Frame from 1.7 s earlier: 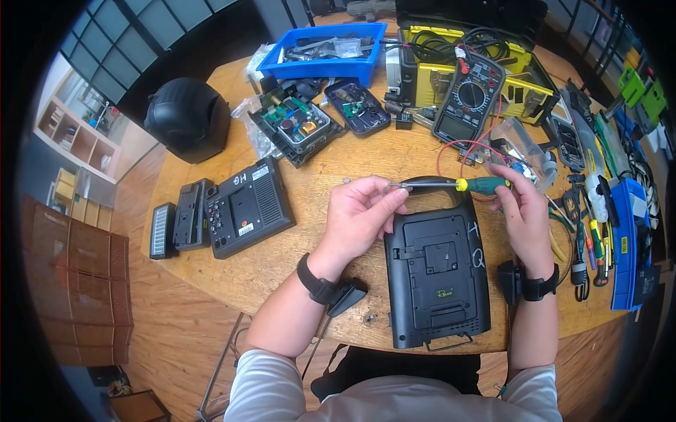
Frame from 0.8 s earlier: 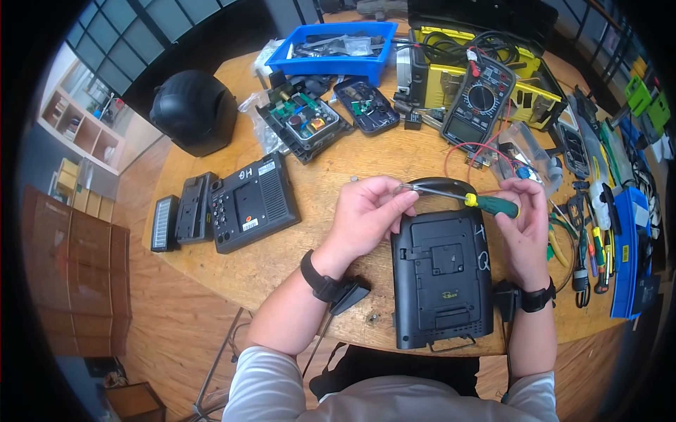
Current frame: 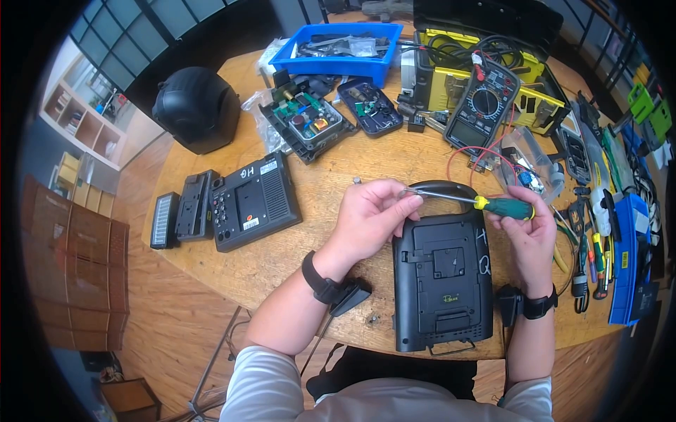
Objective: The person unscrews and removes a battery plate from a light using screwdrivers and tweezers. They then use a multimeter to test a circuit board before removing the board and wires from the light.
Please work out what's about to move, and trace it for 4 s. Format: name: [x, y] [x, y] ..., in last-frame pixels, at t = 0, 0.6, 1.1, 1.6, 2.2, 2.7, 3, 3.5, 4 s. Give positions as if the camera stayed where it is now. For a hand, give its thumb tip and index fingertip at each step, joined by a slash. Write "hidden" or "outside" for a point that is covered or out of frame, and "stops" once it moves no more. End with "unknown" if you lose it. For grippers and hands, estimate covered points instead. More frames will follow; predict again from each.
right hand: [502, 215]/[509, 190] [513, 209]/[515, 189] [500, 220]/[511, 195] [513, 219]/[522, 187] [514, 216]/[514, 197] [513, 217]/[520, 199] [517, 211]/[522, 191] [522, 203]/[520, 188] [517, 207]/[517, 189]

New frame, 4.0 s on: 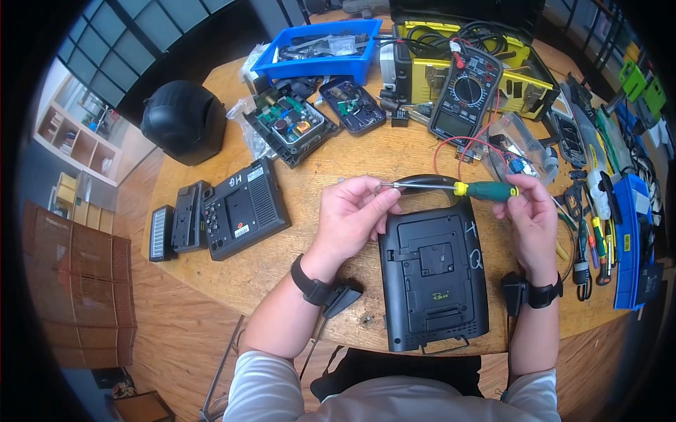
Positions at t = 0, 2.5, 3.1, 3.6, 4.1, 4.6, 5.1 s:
right hand: [508, 197]/[506, 178] [506, 198]/[501, 182] [505, 201]/[503, 186] [510, 193]/[503, 186] [510, 192]/[502, 181] [503, 191]/[494, 192] [511, 194]/[507, 176]

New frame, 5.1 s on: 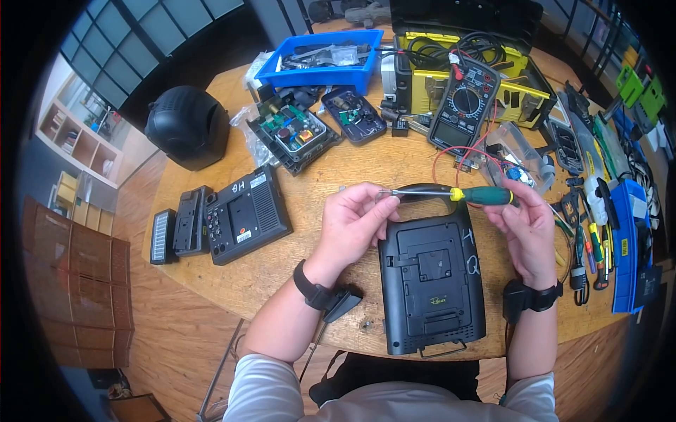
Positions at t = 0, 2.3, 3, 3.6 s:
right hand: [506, 201]/[503, 185] [503, 203]/[509, 187] [499, 211]/[498, 192] [498, 208]/[494, 197]

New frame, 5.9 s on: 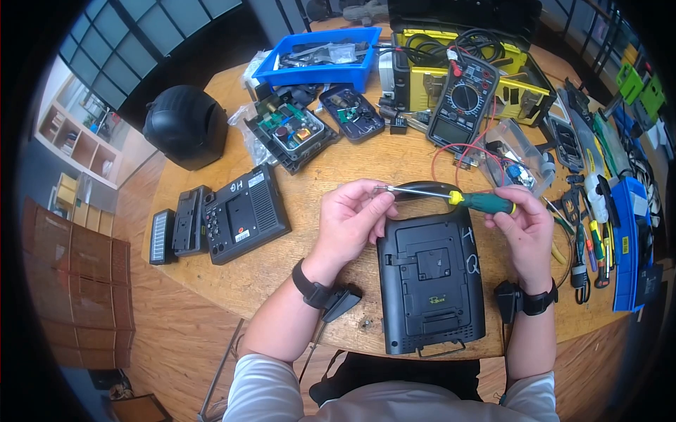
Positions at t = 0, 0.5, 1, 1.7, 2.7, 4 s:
right hand: [495, 216]/[495, 191] [496, 207]/[501, 178] [478, 223]/[487, 196] [481, 219]/[485, 198] [482, 226]/[484, 205] [481, 221]/[483, 204]

